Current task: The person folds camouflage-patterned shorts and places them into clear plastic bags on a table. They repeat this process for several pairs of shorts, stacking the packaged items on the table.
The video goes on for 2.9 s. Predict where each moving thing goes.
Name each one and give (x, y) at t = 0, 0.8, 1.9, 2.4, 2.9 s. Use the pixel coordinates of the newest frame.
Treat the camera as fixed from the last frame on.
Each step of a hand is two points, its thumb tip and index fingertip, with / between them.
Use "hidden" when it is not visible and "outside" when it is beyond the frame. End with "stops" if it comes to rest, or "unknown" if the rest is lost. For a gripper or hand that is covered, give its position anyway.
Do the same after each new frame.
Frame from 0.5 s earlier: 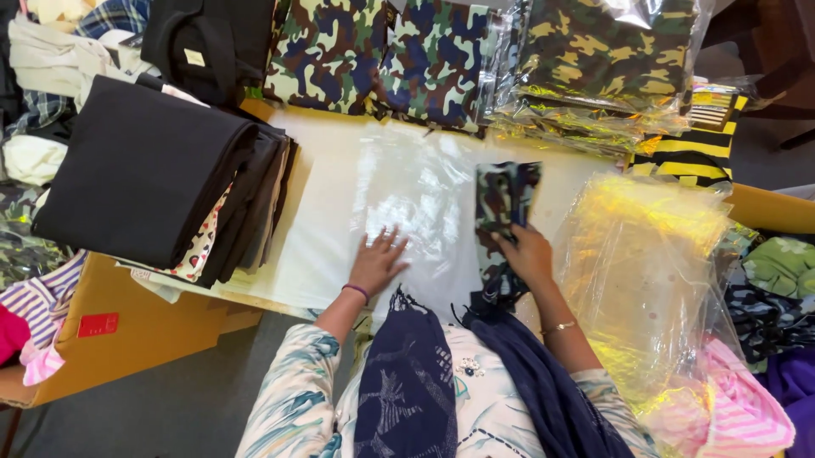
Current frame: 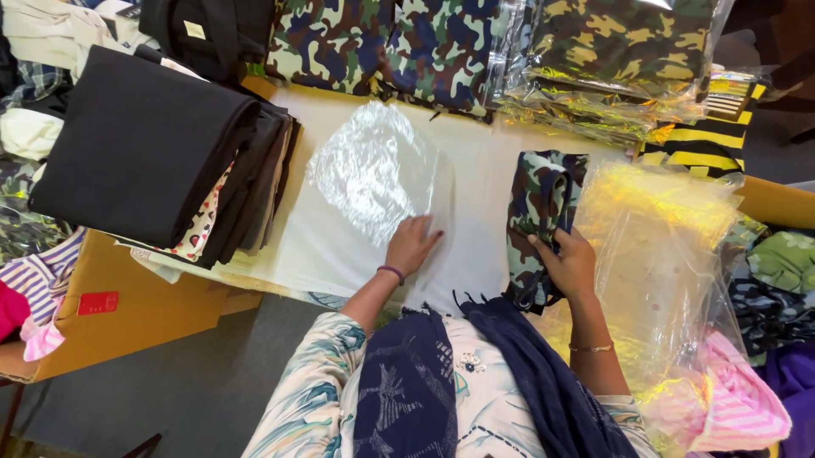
folded blue-green camouflage shorts: (544, 226) (499, 245) (454, 222) (441, 222) (432, 226)
clear plastic bag: (379, 176) (387, 184) (428, 203) (426, 205) (411, 206)
left hand: (437, 229)/(424, 227) (435, 220)/(434, 218) (496, 255)/(507, 242) (467, 266)/(476, 256) (458, 274)/(474, 264)
right hand: (532, 237)/(539, 231) (524, 288)/(516, 268) (472, 250)/(471, 230) (431, 220)/(434, 193) (390, 227)/(410, 182)

